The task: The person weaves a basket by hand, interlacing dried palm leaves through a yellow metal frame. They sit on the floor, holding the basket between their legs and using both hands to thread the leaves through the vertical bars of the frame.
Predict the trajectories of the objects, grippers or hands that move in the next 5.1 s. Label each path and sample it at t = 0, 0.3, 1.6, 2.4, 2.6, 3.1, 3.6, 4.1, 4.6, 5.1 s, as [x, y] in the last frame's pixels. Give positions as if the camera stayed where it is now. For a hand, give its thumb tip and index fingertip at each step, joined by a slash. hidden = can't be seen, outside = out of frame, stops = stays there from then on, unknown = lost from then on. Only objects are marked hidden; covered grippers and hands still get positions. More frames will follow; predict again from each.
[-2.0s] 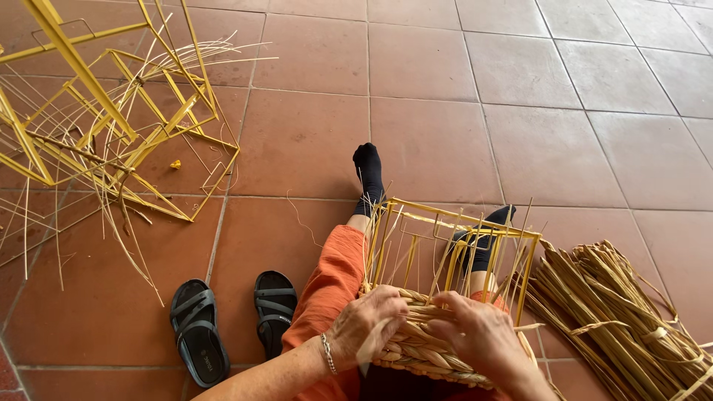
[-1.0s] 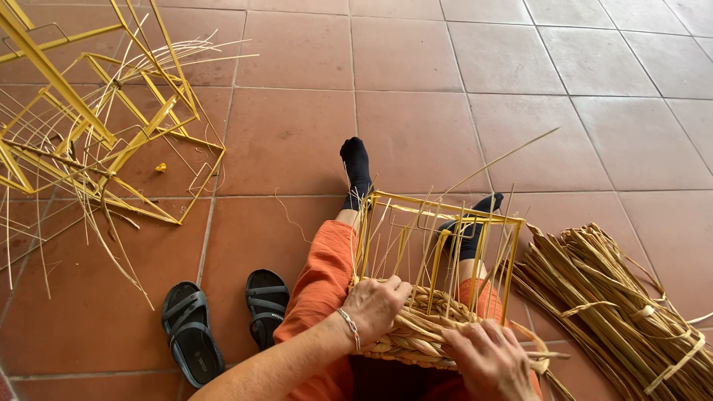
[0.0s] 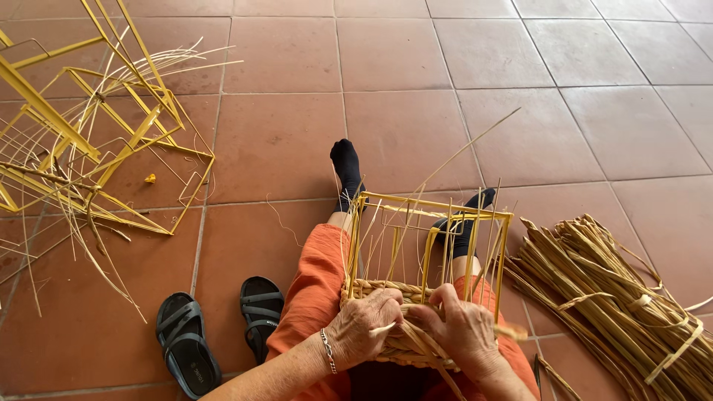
woven basket on yellow metal frame: [421, 284] [420, 281] [414, 289] [411, 290] [405, 287] [407, 275] [425, 286] [422, 286] stops
long pale dried leaf strand: [559, 381] [559, 381] [559, 381] [559, 381] [559, 381] outside outside [556, 323] [556, 337] [563, 332]
left hand: [395, 314]/[395, 312] [403, 296]/[396, 278] [404, 306]/[408, 310] [410, 309]/[406, 309] [408, 308]/[402, 306] [404, 321]/[408, 310] [420, 342]/[427, 326] [412, 344]/[417, 332] [417, 312]/[431, 283] [433, 329]/[430, 312]
right hand: [415, 309]/[436, 303] [437, 318]/[442, 316] [417, 295]/[419, 283] [441, 325]/[439, 323] [429, 310]/[421, 311] [556, 365]/[558, 355] [596, 349]/[599, 352] [442, 323]/[450, 321] [456, 340]/[462, 323] [460, 302]/[455, 292]

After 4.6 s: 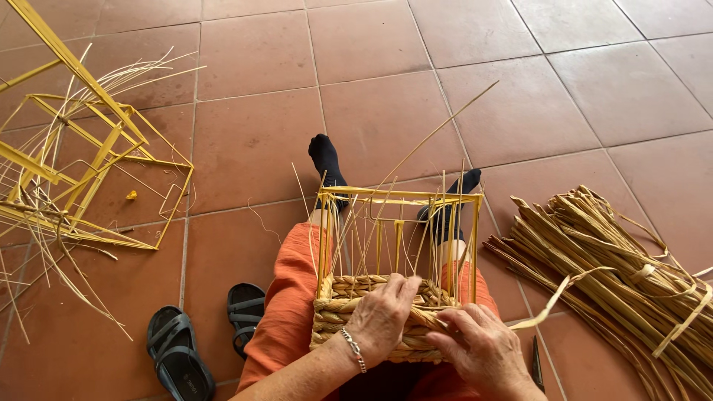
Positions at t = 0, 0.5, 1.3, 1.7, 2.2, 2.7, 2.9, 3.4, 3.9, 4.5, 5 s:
woven basket on yellow metal frame: [393, 281] [393, 279] [391, 277] [396, 274] [399, 274] [395, 271] [395, 272] [398, 268] [386, 266] [374, 249] [377, 259]
long pale dried leaf strand: [537, 319] [545, 306] [524, 302] [531, 301] [493, 306] [482, 288] [484, 291] [524, 288] hidden hidden hidden
left hand: [400, 305]/[411, 274] [415, 321]/[412, 304] [406, 301]/[405, 303] [417, 284]/[421, 268] [428, 314]/[439, 303] [442, 318]/[442, 307] [455, 314]/[437, 306] [436, 298]/[434, 293] [420, 281]/[419, 279] [412, 286]/[413, 274] [415, 286]/[412, 279]
right hand: [439, 330]/[444, 312] [437, 292]/[430, 281] [433, 308]/[453, 307] [449, 340]/[458, 321] [470, 332]/[485, 327] [472, 291]/[485, 294] [475, 294]/[506, 312] [466, 311]/[474, 294] [465, 308]/[478, 315] [502, 266]/[495, 252] [505, 274]/[504, 265]

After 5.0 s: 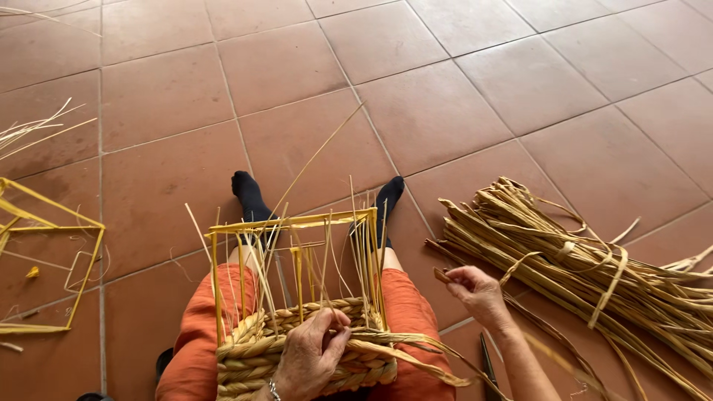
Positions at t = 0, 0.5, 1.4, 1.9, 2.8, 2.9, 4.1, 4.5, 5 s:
woven basket on yellow metal frame: [301, 310] [297, 291] [305, 315] [309, 315] [310, 316] [313, 315] [311, 315] [315, 313] [318, 313]
dark brown dried leaf strand: [535, 321] [544, 329] [520, 319] stops
tan dried leaf strand: hidden [505, 318] [459, 324] [423, 336] [427, 323] [430, 323] [445, 318] [392, 242] [387, 259]
left hand: [345, 331]/[342, 324] [344, 335]/[343, 323] [348, 369]/[344, 364] [355, 324]/[341, 281] [386, 334]/[378, 335] [375, 328]/[375, 326] [398, 339]/[395, 332] [386, 314]/[378, 309] [403, 323]/[388, 333]
right hand: [447, 289]/[446, 280] [458, 284]/[460, 275] [365, 345]/[377, 340] [398, 368]/[410, 356] [425, 320]/[440, 319] [422, 324]/[436, 324] [436, 321]/[424, 308] [397, 302]/[386, 292] [417, 309]/[410, 318]

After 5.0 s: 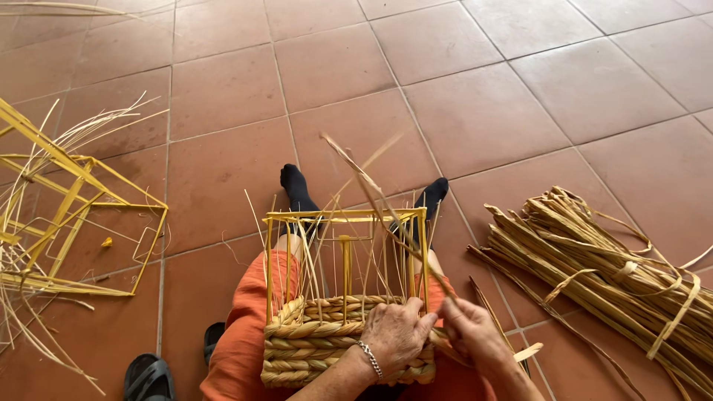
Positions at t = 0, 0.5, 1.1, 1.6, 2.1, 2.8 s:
woven basket on yellow metal frame: [348, 301] [344, 300] [377, 284] [363, 298] [352, 301] [351, 293]
tan dried leaf strand: [418, 254] [511, 340] [476, 315] [457, 337] [414, 368] [393, 356]
left hand: [432, 316]/[416, 325] [434, 320]/[415, 331] [322, 306]/[317, 317] [289, 325]/[289, 328] [294, 318]/[294, 336] [305, 331]/[308, 304]
right hand: [446, 304]/[438, 314] [534, 333]/[522, 329] [481, 314]/[477, 305] [443, 349]/[450, 353] [291, 362]/[288, 356] [347, 319]/[350, 311]

